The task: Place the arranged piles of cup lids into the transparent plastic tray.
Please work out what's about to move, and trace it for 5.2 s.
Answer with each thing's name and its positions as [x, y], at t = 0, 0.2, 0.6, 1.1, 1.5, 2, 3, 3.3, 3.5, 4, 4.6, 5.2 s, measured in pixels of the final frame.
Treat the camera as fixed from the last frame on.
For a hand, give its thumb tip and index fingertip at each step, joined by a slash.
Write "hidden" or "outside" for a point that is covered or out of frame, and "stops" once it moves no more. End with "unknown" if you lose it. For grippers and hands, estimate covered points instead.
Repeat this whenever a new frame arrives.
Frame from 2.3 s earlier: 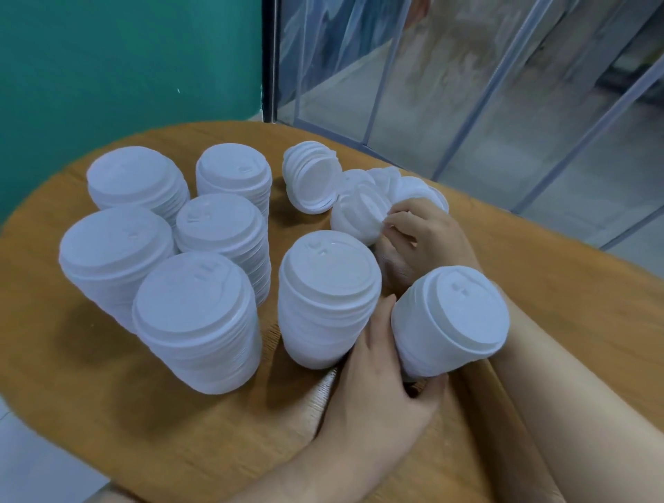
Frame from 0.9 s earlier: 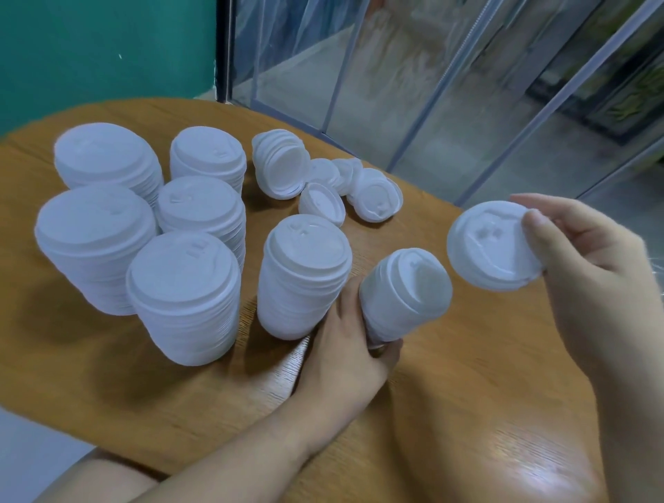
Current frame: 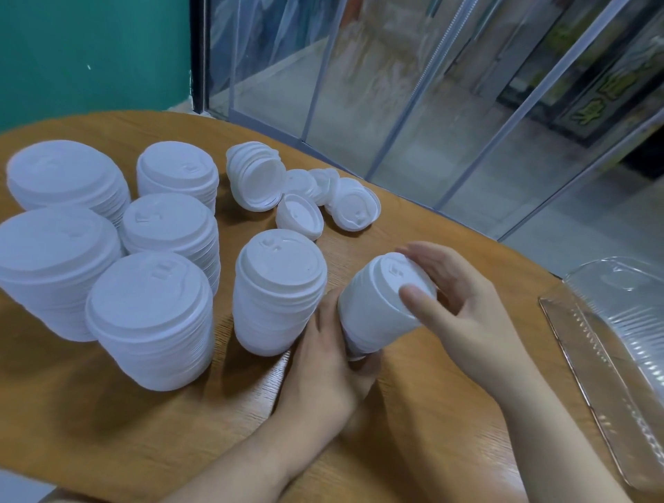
tall stack of white cup lids: [382, 304] [380, 304] [379, 305] [355, 301] [355, 300] [357, 299] [362, 299] [361, 300] [363, 302] [370, 306] [371, 304] [376, 307]
white cup lid: [405, 282] [399, 284] [398, 292] [372, 287] [372, 286] [374, 284] [379, 283] [379, 283] [383, 285] [387, 288] hidden hidden
white cup lid with flip tab: [301, 215] [301, 215] [301, 215] [302, 214] [302, 212] [354, 201] [386, 255] [403, 273] [416, 286] [502, 257] [397, 286] [397, 291]
left hand: [380, 351]/[351, 289] [378, 351]/[351, 289] [375, 351]/[349, 288] [359, 347]/[322, 283] [357, 346]/[318, 281] [358, 347]/[325, 283] [360, 344]/[329, 287] [361, 346]/[332, 287] [361, 352]/[335, 288] [372, 360]/[343, 295] [373, 361]/[343, 298] [364, 362]/[336, 286]
right hand: [396, 285]/[398, 254] [378, 317]/[391, 254] [365, 256]/[366, 240] [314, 237]/[313, 234] [316, 233]/[313, 232] [365, 222]/[359, 224] [387, 292]/[384, 294] [394, 298]/[398, 303] [403, 303]/[414, 314] [521, 264]/[514, 259] [426, 276]/[429, 322] [414, 300]/[378, 283]

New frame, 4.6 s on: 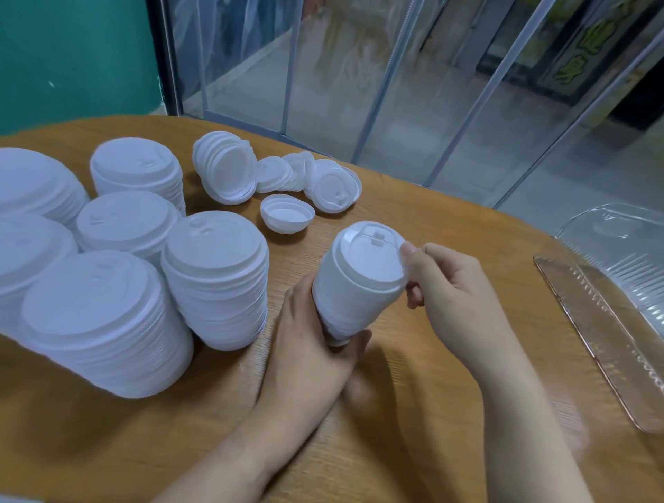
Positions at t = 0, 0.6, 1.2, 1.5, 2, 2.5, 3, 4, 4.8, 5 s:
tall stack of white cup lids: [358, 281] [360, 283] [342, 325] [249, 387] [207, 391] [204, 371] stops
white cup lid with flip tab: [371, 254] [374, 259] [360, 294] [253, 357] [204, 359] [211, 358] stops
white cup lid: hidden hidden [403, 302] [403, 302] [403, 302] [403, 302] [379, 279] [358, 342] [348, 334] [343, 326]
white cup lid with flip tab: [287, 212] [287, 212] [287, 212] [287, 212] [287, 212] [287, 212] [287, 212] [287, 212] [330, 219] [350, 263]
left hand: [365, 338]/[327, 279] [356, 341]/[318, 267] [331, 376]/[307, 330] [262, 432]/[240, 392] [225, 447]/[185, 404] outside/[297, 495] [362, 367]/[357, 338] [380, 370]/[342, 317] [376, 364]/[336, 319] [369, 353]/[323, 315]
right hand: [403, 241]/[415, 290] [393, 267]/[357, 256] [397, 314]/[353, 293] [288, 364]/[265, 337] [272, 348]/[243, 341] [303, 359]/[285, 371] [375, 300]/[374, 286] [382, 292]/[382, 301] [347, 227]/[345, 231] [377, 257]/[366, 256]

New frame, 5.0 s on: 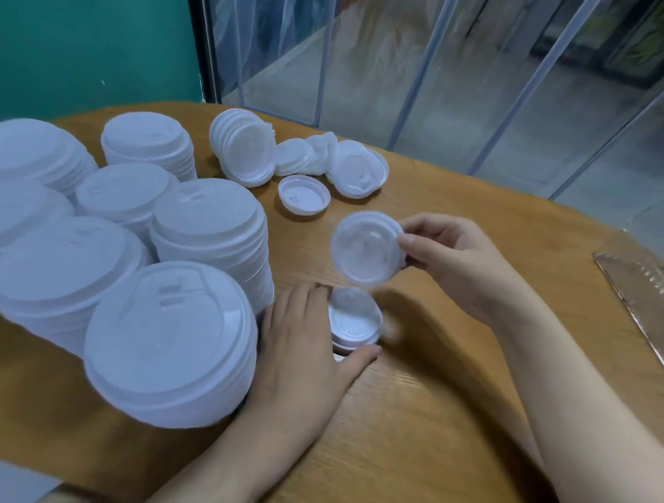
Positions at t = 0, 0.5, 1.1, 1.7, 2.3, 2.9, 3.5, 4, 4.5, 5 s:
white cup lid: [354, 316] [345, 332] hidden hidden hidden hidden hidden hidden hidden hidden
white cup lid with flip tab: [367, 248] [362, 297] [358, 312] [355, 316] [351, 305] [351, 307] [351, 308] hidden hidden hidden
white cup lid: [304, 195] [304, 195] [304, 195] [304, 195] [303, 194] [373, 239] [370, 245] [351, 297] stops
left hand: [384, 349]/[336, 305] [380, 352]/[339, 299] [384, 349]/[345, 300] [381, 360]/[345, 296] [378, 343]/[339, 286] [375, 347]/[340, 293] [377, 344]/[341, 289] [370, 344]/[329, 289] [371, 338]/[334, 294] [366, 334]/[330, 289]
right hand: [397, 241]/[385, 240] [378, 279]/[382, 291] [354, 332]/[353, 292] [345, 351]/[343, 293] [327, 215]/[322, 197] [393, 222]/[385, 233] [357, 272]/[368, 225] [355, 331]/[334, 270] [356, 336]/[329, 271] [368, 197]/[387, 157]

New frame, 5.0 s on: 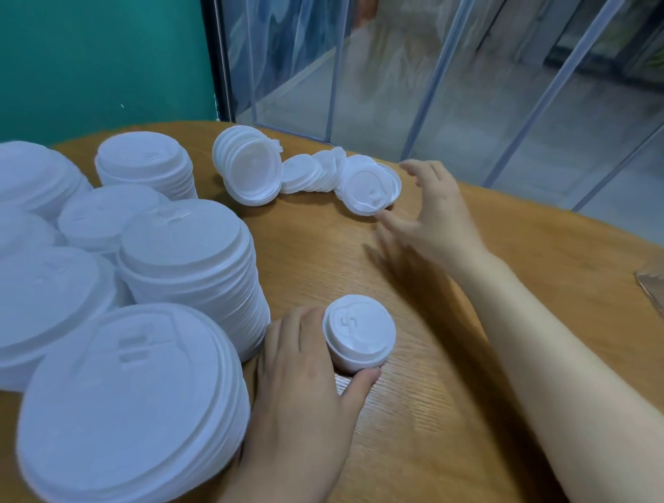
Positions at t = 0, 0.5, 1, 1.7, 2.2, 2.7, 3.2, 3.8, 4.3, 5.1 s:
white cup lid: [367, 189] [372, 182] [374, 320] [359, 329] [364, 327] [363, 328] [368, 330] hidden hidden hidden
white cup lid: hidden hidden [345, 173] [345, 173] [345, 173] [349, 170] [361, 246] [349, 329] [352, 332] [351, 324]
white cup lid: hidden hidden hidden hidden hidden hidden [375, 201] [375, 201] [375, 201] [396, 195]
left hand: [379, 372]/[338, 318] [378, 368]/[333, 320] [382, 375]/[337, 327] [378, 377]/[343, 327] [396, 372]/[348, 308] [396, 374]/[349, 311] [398, 380]/[345, 317] [371, 381]/[345, 316] [366, 398]/[347, 316] [404, 388]/[352, 318]
right hand: [379, 215]/[399, 172] [357, 198]/[386, 169] [363, 350]/[373, 286] [342, 379]/[354, 289] [361, 208]/[375, 163] [343, 197]/[366, 148] [376, 283]/[404, 228] [358, 372]/[376, 300] [352, 385]/[373, 298] [378, 213]/[409, 177]

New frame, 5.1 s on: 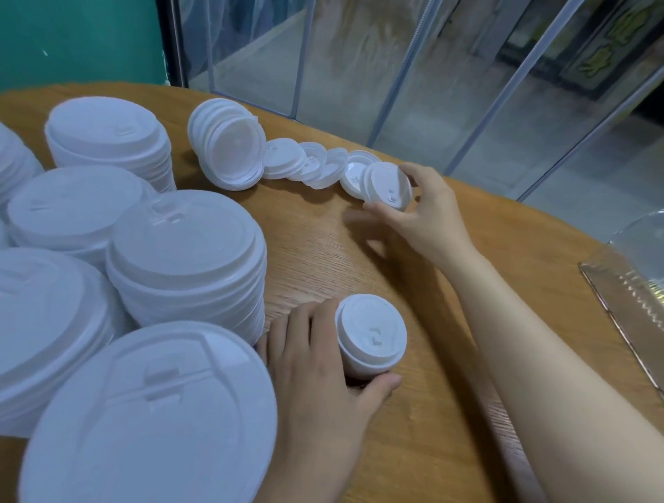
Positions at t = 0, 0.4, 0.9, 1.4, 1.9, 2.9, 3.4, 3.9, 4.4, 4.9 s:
white cup lid: [387, 187] [391, 332] [369, 332] [367, 332] [370, 329] [372, 329] [364, 335] hidden hidden hidden
white cup lid: [358, 173] [358, 173] [358, 173] [358, 173] [358, 173] [412, 191] [415, 297] [402, 341] [376, 339] [369, 337]
left hand: [405, 381]/[349, 313] [390, 379]/[347, 318] [368, 386]/[342, 319] [362, 385]/[341, 316] [408, 384]/[347, 308] [407, 375]/[350, 310] [405, 380]/[352, 310] [393, 374]/[347, 308] [371, 387]/[342, 314] [412, 382]/[345, 307]
right hand: [368, 204]/[397, 168] [370, 361]/[389, 301] [349, 364]/[369, 300] [348, 365]/[366, 301] [383, 216]/[399, 196] [380, 201]/[403, 162] [382, 311]/[407, 251] [380, 374]/[399, 283] [358, 373]/[369, 293] [389, 269]/[400, 233]

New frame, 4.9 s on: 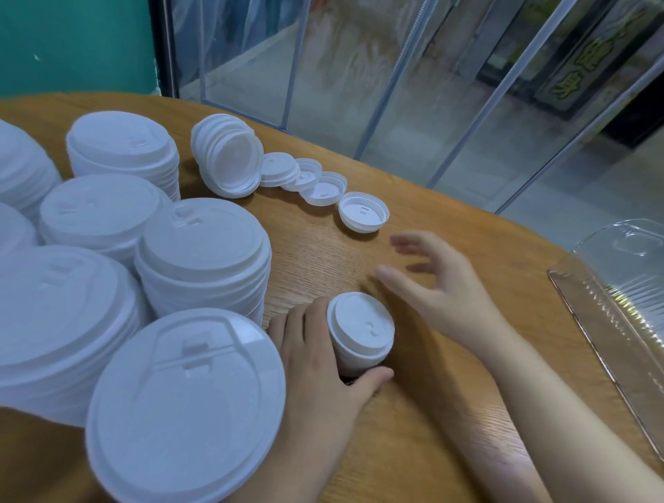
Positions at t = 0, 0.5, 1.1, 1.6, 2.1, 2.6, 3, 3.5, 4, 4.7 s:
white cup lid with flip tab: [363, 211] [362, 209] [398, 258] [378, 289] [362, 321] [362, 323] [360, 325] [365, 323] [364, 321] hidden
white cup lid: hidden hidden [357, 213] [357, 213] [357, 213] [357, 213] [357, 213] [358, 210] [368, 199] [372, 307]
left hand: [397, 373]/[337, 307] [399, 365]/[346, 305] [398, 364]/[347, 304] [394, 362]/[341, 303] [373, 380]/[341, 314] [386, 372]/[341, 314] [386, 373]/[340, 314] [401, 362]/[344, 297] [399, 363]/[348, 301] [386, 364]/[338, 300]
right hand: [377, 271]/[387, 240] [351, 224]/[364, 176] [394, 264]/[392, 236] [373, 323]/[386, 274] [356, 365]/[372, 306] [365, 353]/[362, 297] [358, 359]/[355, 305] [338, 228]/[360, 181] [348, 198]/[372, 174] [361, 337]/[388, 275]

